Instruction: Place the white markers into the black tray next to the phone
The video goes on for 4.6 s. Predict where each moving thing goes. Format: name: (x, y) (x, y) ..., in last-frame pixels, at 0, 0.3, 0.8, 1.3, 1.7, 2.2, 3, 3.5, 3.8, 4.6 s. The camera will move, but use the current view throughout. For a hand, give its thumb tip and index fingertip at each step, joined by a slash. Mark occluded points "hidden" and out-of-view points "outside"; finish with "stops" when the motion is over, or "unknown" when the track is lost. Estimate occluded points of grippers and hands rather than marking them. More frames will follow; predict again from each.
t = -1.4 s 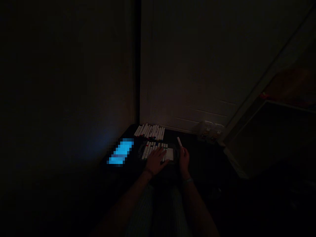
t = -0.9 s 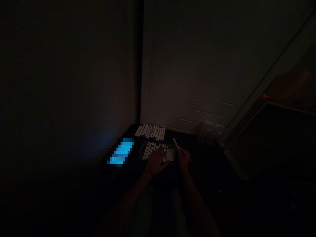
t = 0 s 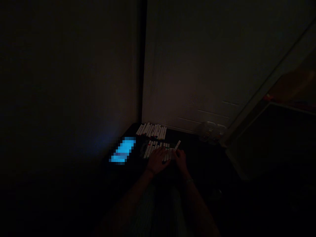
white marker: (176, 147) (174, 148) (175, 146) (174, 147) (171, 149) (170, 150) (169, 150) (168, 149) (169, 148) (171, 147)
left hand: (170, 160)/(170, 151) (170, 161)/(170, 152) (170, 162)/(170, 152) (170, 161)/(169, 151) (170, 163)/(172, 158) (171, 164)/(173, 163) stops

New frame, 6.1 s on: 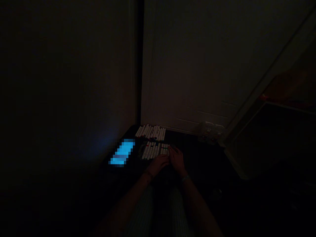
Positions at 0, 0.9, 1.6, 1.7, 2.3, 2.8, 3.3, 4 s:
left hand: (169, 164)/(172, 162) (169, 163)/(172, 160) (169, 163)/(172, 160) (169, 163)/(171, 161) (170, 164)/(170, 154) (170, 164)/(169, 153) (170, 164)/(169, 155) (158, 160)/(157, 150)
right hand: (171, 154)/(168, 148) (171, 153)/(169, 147) (171, 153)/(168, 148) (171, 153)/(169, 148) (172, 152)/(170, 147) (175, 151)/(173, 147) (179, 152)/(177, 147) (179, 152)/(177, 148)

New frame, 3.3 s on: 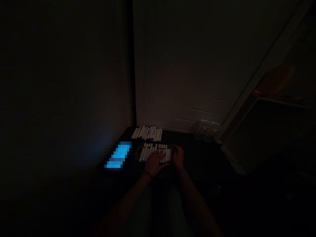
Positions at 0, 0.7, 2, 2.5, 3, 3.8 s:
white marker: hidden (134, 132) (135, 132) (160, 130) (168, 157) (172, 153)
left hand: (168, 164)/(167, 155) (155, 161)/(155, 151) (134, 136)/(133, 136) (155, 139)/(156, 136) (163, 158)/(165, 157) (162, 158)/(165, 155)
right hand: (177, 152)/(174, 146) (176, 151)/(175, 148) (177, 150)/(174, 148) (178, 150)/(175, 148) (176, 149)/(172, 149) (168, 155)/(168, 153)

